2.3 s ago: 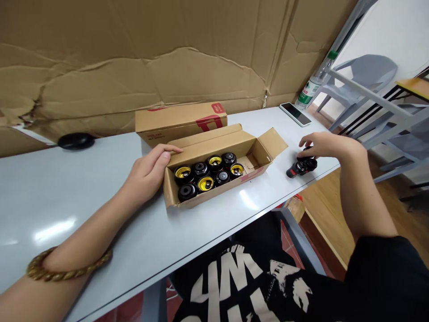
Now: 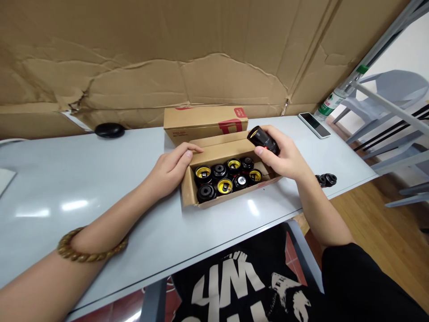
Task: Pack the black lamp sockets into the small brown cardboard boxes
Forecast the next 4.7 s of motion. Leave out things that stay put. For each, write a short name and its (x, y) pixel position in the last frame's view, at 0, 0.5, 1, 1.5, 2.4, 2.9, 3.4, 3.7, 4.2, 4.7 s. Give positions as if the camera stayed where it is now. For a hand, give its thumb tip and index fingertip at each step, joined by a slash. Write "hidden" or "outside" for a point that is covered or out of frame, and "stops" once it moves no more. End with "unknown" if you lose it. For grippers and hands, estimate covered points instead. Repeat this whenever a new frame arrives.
black lamp socket: (263, 141) (264, 141) (261, 142) (264, 146) (270, 139) (268, 141) (283, 134) (281, 139) (270, 144) (261, 161)
right hand: (251, 149)/(250, 138) (254, 150)/(251, 137) (256, 149)/(250, 140) (253, 156)/(252, 142) (257, 156)/(257, 126) (260, 154)/(252, 129) (266, 150)/(258, 119) (264, 149)/(262, 127) (263, 154)/(262, 141) (268, 164)/(257, 161)

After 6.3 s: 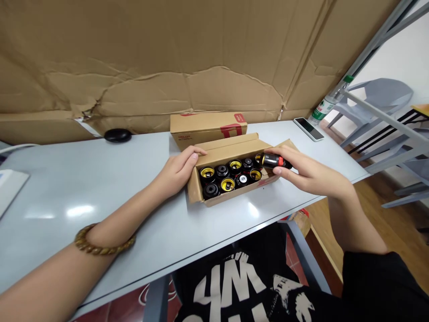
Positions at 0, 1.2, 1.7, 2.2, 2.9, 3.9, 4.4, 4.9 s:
black lamp socket: (276, 161) (267, 135) (271, 140) (269, 137) (270, 141) (275, 164) (270, 167) (268, 168)
right hand: (273, 172)/(261, 155) (259, 148)/(253, 130) (257, 152)/(254, 135) (259, 147)/(252, 129) (260, 152)/(251, 134) (275, 172)/(269, 161) (268, 171)/(267, 166) (268, 170)/(273, 164)

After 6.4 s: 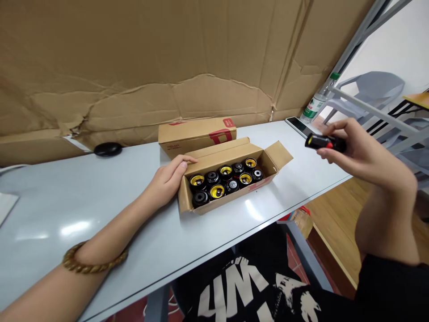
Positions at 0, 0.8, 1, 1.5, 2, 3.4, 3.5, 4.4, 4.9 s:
black lamp socket: (325, 143) (249, 136) (252, 135) (253, 139) (252, 137) (255, 138) (256, 138) (271, 146) (264, 163)
right hand: (319, 149)/(319, 133) (245, 148)/(242, 131) (246, 146)/(242, 128) (246, 148)/(243, 132) (246, 144)/(239, 128) (248, 147)/(243, 127) (250, 146)/(244, 127) (268, 157)/(268, 137) (268, 167)/(260, 165)

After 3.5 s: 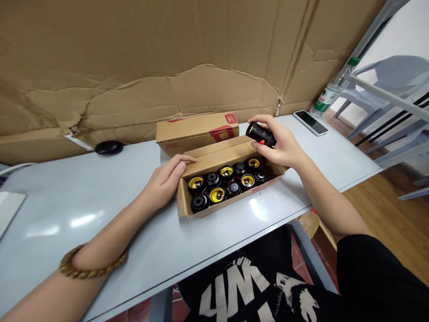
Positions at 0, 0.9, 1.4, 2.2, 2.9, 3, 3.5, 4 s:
small brown cardboard box: (227, 181) (227, 181) (227, 181) (227, 181) (229, 177) (227, 186) (222, 207) (221, 196)
black lamp socket: (261, 135) (278, 144) (270, 163) (263, 158) hidden hidden hidden hidden
left hand: (186, 161)/(194, 163) (186, 161)/(196, 162) (186, 161)/(197, 162) (171, 154)/(180, 160) (197, 170)/(189, 162) (192, 179)/(189, 173) (157, 234)/(194, 201) (205, 221)/(212, 190)
right hand: (253, 145)/(247, 123) (274, 157)/(274, 134) (273, 167)/(265, 165) (284, 141)/(278, 133) (261, 157)/(256, 138) (264, 158)/(257, 146) (265, 189)/(258, 169) (255, 196)/(240, 181)

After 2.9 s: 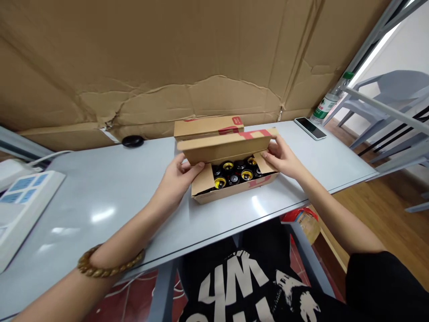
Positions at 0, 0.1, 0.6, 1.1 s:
small brown cardboard box: (233, 168) (231, 174) (226, 189) (225, 183)
left hand: (206, 161)/(200, 156) (203, 167)/(200, 163) (172, 208)/(204, 184) (210, 205)/(218, 179)
right hand: (261, 154)/(258, 138) (264, 154)/(258, 144) (264, 181)/(258, 161) (255, 188)/(242, 172)

